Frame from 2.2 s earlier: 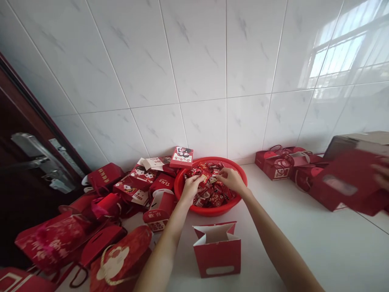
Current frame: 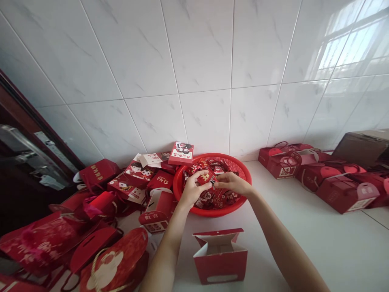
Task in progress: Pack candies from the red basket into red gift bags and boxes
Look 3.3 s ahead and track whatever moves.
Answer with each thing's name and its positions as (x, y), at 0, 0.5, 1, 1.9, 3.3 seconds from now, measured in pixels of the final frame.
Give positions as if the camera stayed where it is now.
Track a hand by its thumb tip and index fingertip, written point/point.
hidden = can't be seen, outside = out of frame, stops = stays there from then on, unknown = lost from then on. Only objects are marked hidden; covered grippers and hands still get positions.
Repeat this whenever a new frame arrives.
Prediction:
left hand: (214, 185)/(209, 171) (215, 186)/(211, 172) (212, 184)/(208, 169) (211, 182)/(206, 168) (207, 177)/(202, 169)
right hand: (212, 185)/(217, 189) (212, 186)/(218, 190) (213, 187)/(212, 189) (213, 184)/(214, 184) (220, 181)/(217, 175)

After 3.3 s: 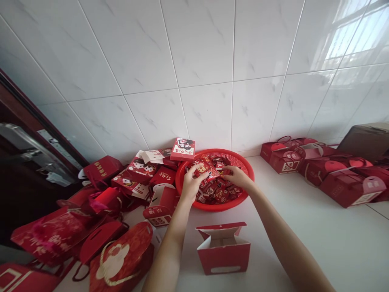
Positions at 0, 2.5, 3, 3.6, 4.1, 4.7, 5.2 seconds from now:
left hand: (209, 172)/(204, 164) (202, 168)/(196, 161) (200, 167)/(194, 161) (207, 171)/(201, 163) stops
right hand: (222, 177)/(219, 171) (213, 198)/(205, 204) (215, 183)/(214, 185) (221, 166)/(221, 170) (220, 169)/(219, 173) (225, 168)/(223, 173) (223, 168)/(222, 175)

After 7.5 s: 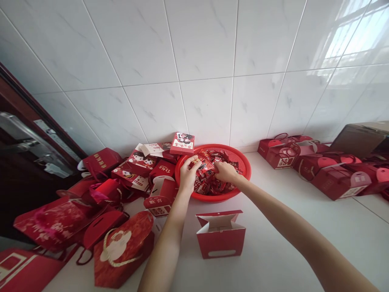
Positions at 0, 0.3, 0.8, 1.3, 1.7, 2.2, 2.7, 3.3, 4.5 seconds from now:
right hand: (217, 174)/(214, 171) (216, 176)/(212, 175) (219, 170)/(217, 171) (220, 177)/(212, 178) (218, 177)/(207, 178) (218, 184)/(210, 191) (219, 187)/(214, 185) (223, 182)/(217, 172) (225, 175)/(225, 175)

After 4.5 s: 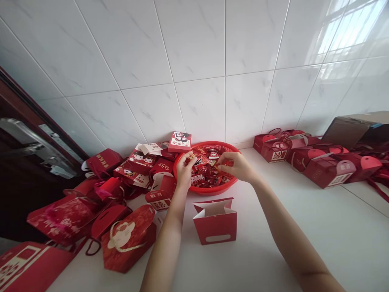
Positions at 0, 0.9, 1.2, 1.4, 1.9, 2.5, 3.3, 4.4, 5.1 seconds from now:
bunch of red candy packets: (194, 160) (194, 160) (194, 160) (194, 159) (194, 160) (195, 159) (194, 161) (192, 160) (178, 169)
handful of small red wrapped candies: hidden hidden hidden hidden hidden hidden (212, 167) (219, 206) (224, 204)
left hand: (196, 157)/(193, 152) (194, 156)/(191, 152) (195, 157)/(191, 152) (195, 157)/(191, 152) (194, 157)/(191, 152) (195, 157)/(191, 152) (195, 157)/(191, 152) (195, 157)/(192, 152) (179, 168)/(175, 156)
right hand: (219, 168)/(219, 168) (213, 173)/(204, 177) (213, 169)/(208, 167) (213, 169)/(207, 168) unknown

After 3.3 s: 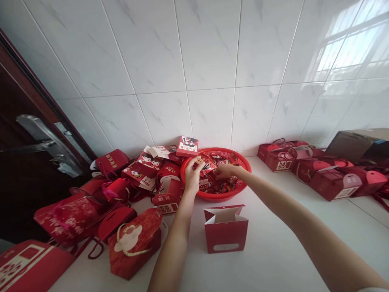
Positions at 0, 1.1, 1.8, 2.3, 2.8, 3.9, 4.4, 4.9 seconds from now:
red gift bag with oval window: (226, 232) (226, 232) (226, 232) (225, 229) (224, 224) (232, 223) (224, 212) (225, 212)
bunch of red candy packets: (204, 165) (202, 165) (194, 172) (194, 177) (195, 177) (203, 183) (220, 184) (220, 187)
handful of small red wrapped candies: (219, 173) (232, 212) (240, 209) (228, 206) (221, 194) hidden hidden hidden
left hand: (204, 162)/(201, 157) (205, 162)/(201, 157) (196, 171)/(191, 160) (192, 177)/(188, 164) (193, 178)/(189, 163) (204, 181)/(200, 169) (223, 193)/(227, 182) (224, 195)/(232, 186)
right hand: (218, 178)/(219, 179) (230, 219)/(222, 222) (235, 212)/(217, 206) (220, 210)/(221, 213) (211, 197)/(219, 196) (236, 208)/(230, 192) (231, 184)/(236, 193) (233, 185)/(238, 193)

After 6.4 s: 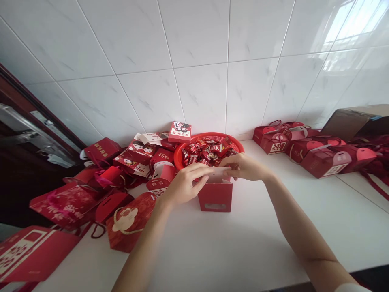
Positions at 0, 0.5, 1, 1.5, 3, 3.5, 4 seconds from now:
red gift bag with oval window: (216, 193) (214, 192) (216, 197) (216, 199) (338, 183) stops
left hand: (207, 176)/(217, 172) (207, 178)/(210, 165) (206, 177)/(205, 177) (207, 177)/(209, 175) (164, 201)/(168, 200) (101, 204)/(100, 199) unknown

